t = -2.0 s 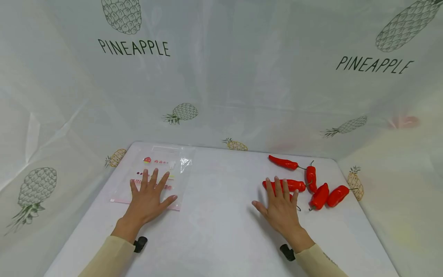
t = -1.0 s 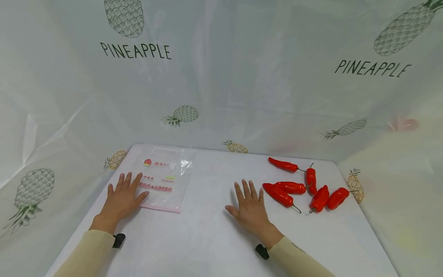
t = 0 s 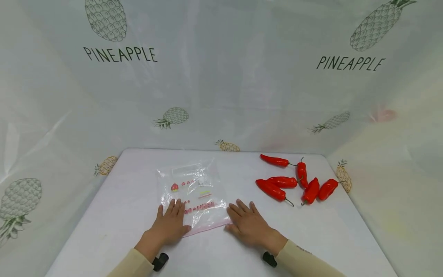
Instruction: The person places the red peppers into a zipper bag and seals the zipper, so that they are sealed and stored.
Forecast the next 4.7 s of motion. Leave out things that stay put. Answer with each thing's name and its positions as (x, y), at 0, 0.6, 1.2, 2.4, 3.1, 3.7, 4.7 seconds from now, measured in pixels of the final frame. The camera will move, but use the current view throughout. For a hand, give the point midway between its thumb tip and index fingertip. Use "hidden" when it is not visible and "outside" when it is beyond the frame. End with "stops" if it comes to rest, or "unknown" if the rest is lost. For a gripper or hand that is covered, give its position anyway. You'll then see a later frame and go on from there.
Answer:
clear zipper bag: (192, 195) (192, 205) (193, 206) (184, 202) (185, 198) (178, 204) (178, 206)
red pepper: (271, 190) (271, 190) (271, 190) (271, 190) (271, 189) (271, 190) (259, 191)
left hand: (185, 219) (199, 228) (202, 232) (220, 205) (209, 196) (204, 201) (203, 197)
right hand: (227, 221) (230, 212) (229, 205) (271, 187) (273, 185) (276, 187) (260, 186)

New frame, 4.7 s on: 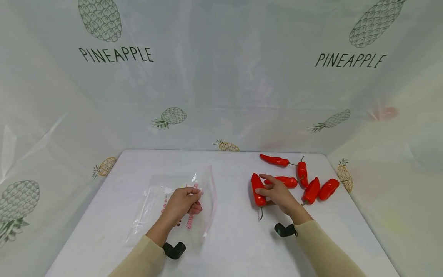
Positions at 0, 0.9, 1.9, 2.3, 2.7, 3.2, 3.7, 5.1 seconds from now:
clear zipper bag: (176, 206) (178, 203) (188, 204) (195, 208) (199, 206) (204, 202) (203, 202) (194, 199)
red pepper: (258, 190) (246, 189) (227, 194) (225, 192) (222, 195) (224, 192) (206, 202) (170, 198)
left hand: (201, 197) (205, 193) (215, 198) (220, 195) (210, 186) (205, 185) stops
right hand: (259, 186) (248, 183) (225, 188) (224, 185) (218, 191) (221, 188) (220, 184) (272, 171)

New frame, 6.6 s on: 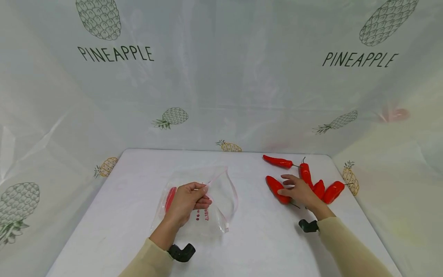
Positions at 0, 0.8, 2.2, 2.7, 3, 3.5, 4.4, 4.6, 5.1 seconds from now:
red pepper: (171, 202) (170, 201) (169, 201) (170, 203) (171, 207) (169, 215) hidden hidden hidden
red pepper: (278, 189) (265, 183) (237, 192) (230, 197) (229, 195) (223, 194) (217, 189) (195, 205) (188, 209)
left hand: (208, 191) (206, 189) (208, 189) (210, 191) (215, 195) (221, 197) (207, 186) (204, 184) (204, 185)
right hand: (282, 187) (268, 179) (238, 186) (229, 191) (229, 189) (224, 187) (219, 186) (219, 185) (224, 182)

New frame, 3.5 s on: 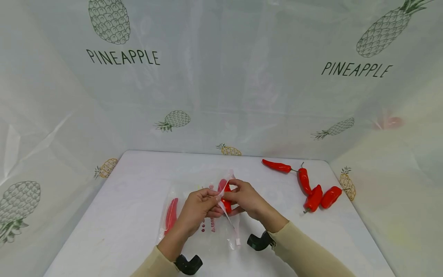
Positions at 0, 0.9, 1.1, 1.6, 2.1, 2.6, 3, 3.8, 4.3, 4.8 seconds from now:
red pepper: (225, 196) (219, 191) (197, 205) (191, 209) stops
red pepper: (278, 166) (278, 166) (278, 166) (278, 166) (278, 166) (278, 166) (277, 166) (274, 168) (271, 170) (262, 172)
left hand: (222, 199) (209, 188) (206, 186) (205, 187) (206, 189) stops
right hand: (225, 190) (220, 188) (220, 187) (226, 184) (254, 175) (279, 163) (283, 159) (281, 165) (276, 164) (267, 168)

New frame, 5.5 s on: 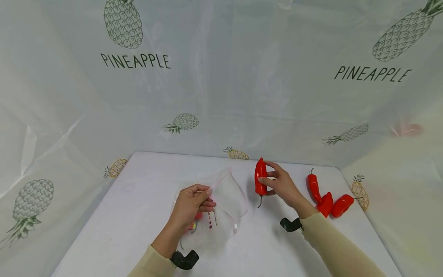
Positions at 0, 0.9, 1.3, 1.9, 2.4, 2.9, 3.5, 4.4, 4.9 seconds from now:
clear zipper bag: (209, 210) (209, 212) (208, 214) (216, 219) (215, 215) stops
red pepper: (261, 178) (248, 192) (243, 203) (240, 197) (236, 201) (234, 200) (210, 219) stops
left hand: (212, 193) (218, 195) (224, 197) (236, 206) (226, 195) (220, 192) (220, 193) (223, 197) (223, 198)
right hand: (263, 172) (248, 187) (241, 198) (241, 192) (234, 196) (232, 195) (233, 194) (243, 189) (267, 181)

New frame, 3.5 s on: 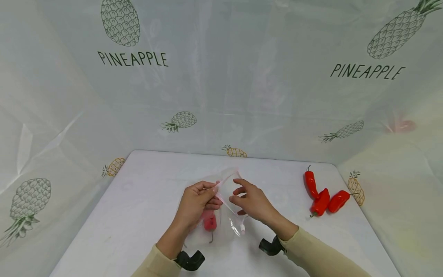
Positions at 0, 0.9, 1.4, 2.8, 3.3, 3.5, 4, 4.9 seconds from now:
red pepper: (309, 184) (309, 184) (309, 184) (309, 184) (308, 183) (303, 185) (293, 186) (277, 184)
right hand: (231, 192) (241, 186) (265, 178) (317, 169) (317, 174) (313, 175) (301, 179) (281, 177)

